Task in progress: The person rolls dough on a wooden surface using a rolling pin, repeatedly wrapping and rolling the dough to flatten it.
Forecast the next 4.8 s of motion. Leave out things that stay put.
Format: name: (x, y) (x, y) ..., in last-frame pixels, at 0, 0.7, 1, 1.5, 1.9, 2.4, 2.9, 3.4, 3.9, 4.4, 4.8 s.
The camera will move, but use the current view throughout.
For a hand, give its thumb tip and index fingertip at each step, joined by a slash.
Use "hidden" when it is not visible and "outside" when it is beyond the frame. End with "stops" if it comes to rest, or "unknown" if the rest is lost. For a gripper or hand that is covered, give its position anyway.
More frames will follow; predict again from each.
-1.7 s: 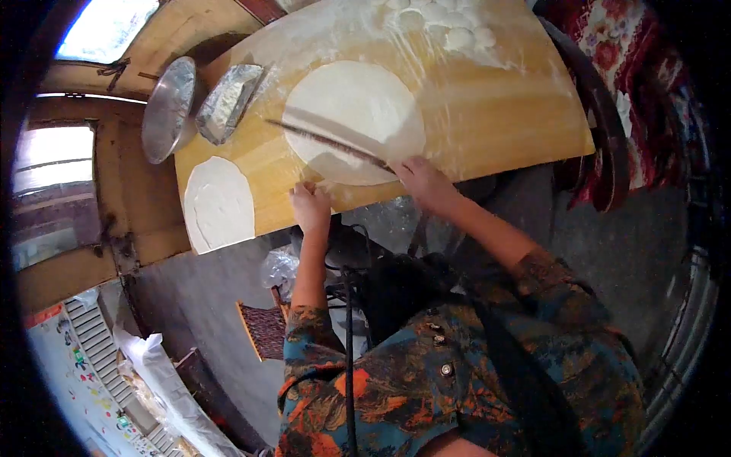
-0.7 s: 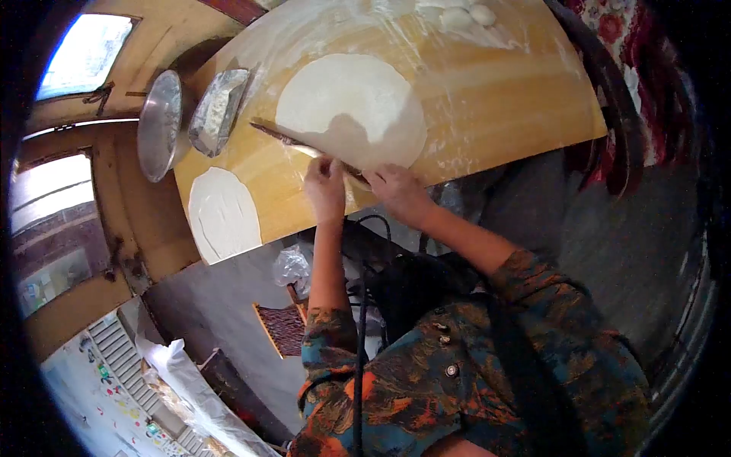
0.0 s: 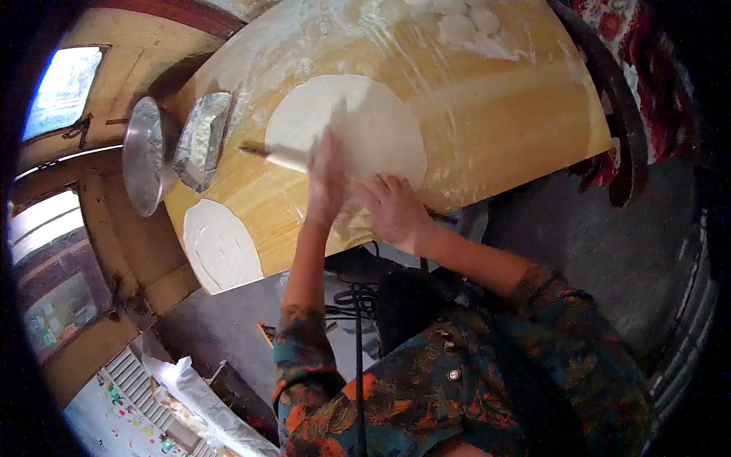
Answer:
long thin wooden rolling pin: (329, 174) (367, 169) (345, 132) (303, 61) (320, 98) (381, 199) (335, 159) (338, 155) (375, 187) (351, 139) (362, 151)
large round dough sheet: (347, 131) (355, 157) (339, 130) (301, 61) (311, 81) (326, 118) (329, 105) (328, 100) (357, 147) (350, 129) (356, 133)
left hand: (342, 163)/(335, 135) (341, 214)/(324, 185) (309, 144)/(280, 124) (259, 99)/(242, 89) (268, 152)/(245, 141) (304, 231)/(283, 223) (298, 162)/(302, 158) (326, 153)/(313, 127) (349, 204)/(351, 189) (313, 146)/(287, 125) (327, 181)/(302, 151)
right hand: (369, 208)/(357, 184) (400, 191)/(390, 154) (361, 118)/(350, 84) (355, 37)/(349, 14) (402, 68)/(397, 42) (451, 190)/(437, 175) (401, 171)/(385, 153) (386, 160)/(365, 140) (414, 192)/(394, 177) (384, 122)/(376, 87) (414, 151)/(398, 122)

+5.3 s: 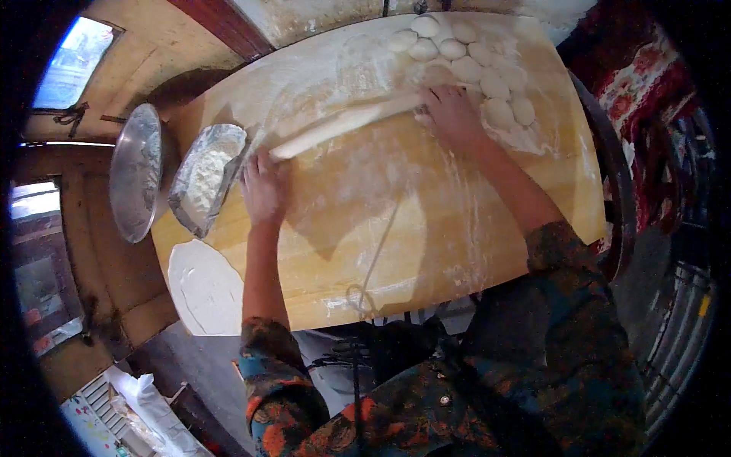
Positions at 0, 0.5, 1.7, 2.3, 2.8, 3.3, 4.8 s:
long thin wooden rolling pin: (347, 121) (397, 270) (334, 279) (385, 227) (385, 258) (385, 250) (394, 310)
large round dough sheet: (347, 121) (381, 208) (380, 210) (393, 186) (380, 232) (376, 226) (393, 255)
left hand: (282, 163)/(261, 147) (324, 302)/(309, 286) (334, 291)/(327, 269) (368, 229)/(368, 217) (348, 290)/(340, 264) (349, 282)/(331, 248) (306, 314)/(289, 303)
right hand: (422, 115)/(422, 83) (470, 262)/(473, 242) (399, 317)/(381, 304) (413, 258)/(404, 233) (425, 270)/(425, 232) (439, 260)/(430, 225) (471, 313)/(464, 302)

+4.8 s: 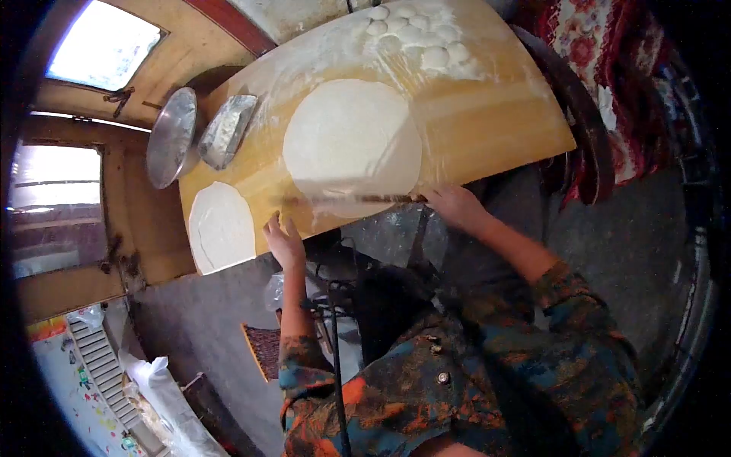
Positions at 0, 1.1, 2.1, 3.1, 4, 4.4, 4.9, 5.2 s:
long thin wooden rolling pin: (360, 199) (332, 190) (354, 153) (321, 86) (322, 154) (321, 159) (321, 157) (335, 128)
large round dough sheet: (352, 146) (355, 135) (346, 136) (314, 77) (337, 124) (336, 114) (336, 108) (336, 100)
left hand: (294, 222)/(281, 215) (333, 193)/(330, 171) (325, 178)/(308, 156) (277, 125)/(262, 116) (308, 181)/(297, 190) (325, 157)/(318, 151) (325, 160)/(320, 138) (320, 114)/(320, 110)
right hand: (433, 203)/(424, 191) (387, 220)/(374, 198) (391, 154)/(385, 124) (378, 71)/(374, 54) (385, 183)/(379, 168) (380, 189)/(369, 173) (368, 185)/(357, 163) (357, 144)/(349, 129)

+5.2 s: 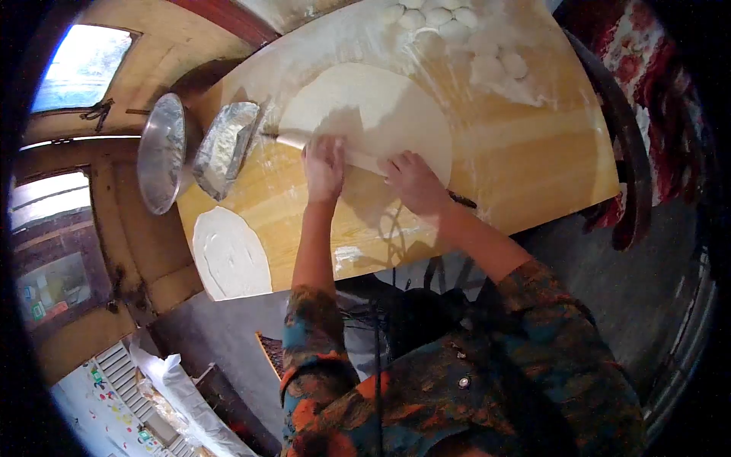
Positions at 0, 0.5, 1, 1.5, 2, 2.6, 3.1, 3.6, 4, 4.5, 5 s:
long thin wooden rolling pin: (362, 160) (398, 213) (370, 164) (333, 89) (361, 143) (395, 257) (368, 183) (374, 178) (283, 223) (198, 263) (225, 291)
large round dough sheet: (365, 126) (384, 188) (362, 153) (332, 88) (355, 126) (367, 177) (367, 173) (372, 149) (294, 217) (198, 251) (220, 271)
left hand: (343, 139)/(342, 131) (365, 238)/(361, 217) (324, 181)/(304, 157) (278, 127)/(262, 116) (293, 187)/(271, 175) (337, 279)/(321, 263) (355, 230)/(335, 236) (385, 178)/(353, 159) (312, 281)/(313, 265) (296, 338)/(299, 329) (284, 320)/(289, 310)
right hand: (390, 183)/(381, 164) (431, 218)/(427, 182) (409, 146)/(401, 112) (401, 63)/(395, 38) (458, 126)/(454, 98) (479, 238)/(474, 225) (456, 216)/(447, 198) (452, 210)/(445, 191) (397, 240)/(389, 229) (245, 269)/(244, 257) (271, 300)/(265, 288)

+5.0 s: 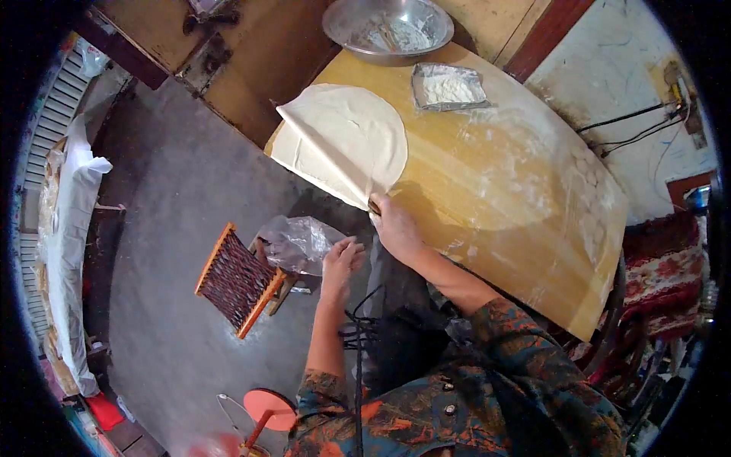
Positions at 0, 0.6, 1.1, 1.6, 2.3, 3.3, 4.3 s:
long thin wooden rolling pin: (332, 161) (317, 175) (312, 183) (358, 239) (494, 160) (496, 162) (485, 188)
small dough ball: hidden hidden hidden hidden (586, 224) (514, 195) (514, 195)
left hand: (351, 243)/(355, 239) (350, 226)/(360, 226) (343, 220)/(355, 218) (359, 239)/(360, 230) (446, 193)/(434, 188) (441, 189)/(430, 185) (422, 203)/(422, 192)
right hand: (374, 214)/(378, 201) (362, 230)/(367, 224) (359, 240)/(359, 229) (404, 271)/(391, 254) (587, 224)/(596, 221) (522, 263)/(543, 252) (441, 203)/(443, 179)

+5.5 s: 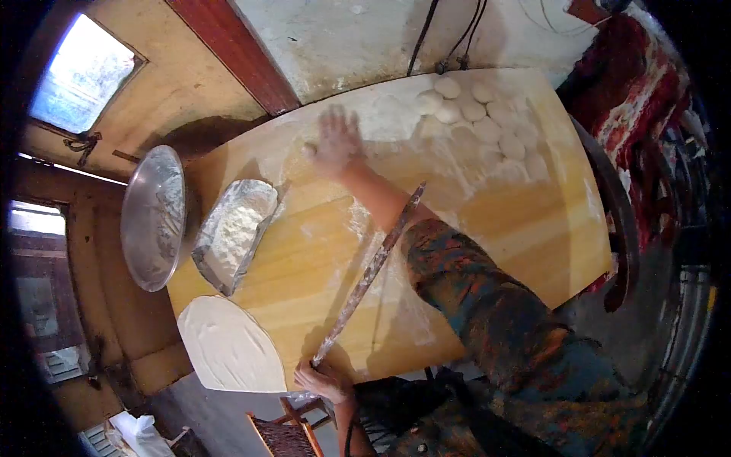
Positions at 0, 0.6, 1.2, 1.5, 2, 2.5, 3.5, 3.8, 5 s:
long thin wooden rolling pin: (369, 278) (358, 271) (354, 269) (352, 276) (360, 273) (356, 276) (343, 310) (348, 295) (353, 270)
small dough ball: (397, 246) (397, 246) (410, 250) (419, 225) (397, 219) (410, 233) (406, 265) (404, 278) (428, 270)
right hand: (309, 142)/(325, 114) (427, 169)/(414, 149) (417, 261)/(404, 231) (415, 247)/(421, 205) (389, 237)/(380, 201) (389, 236)/(384, 196) (252, 213)/(242, 208) (340, 242)/(327, 231) (438, 291)/(428, 270)

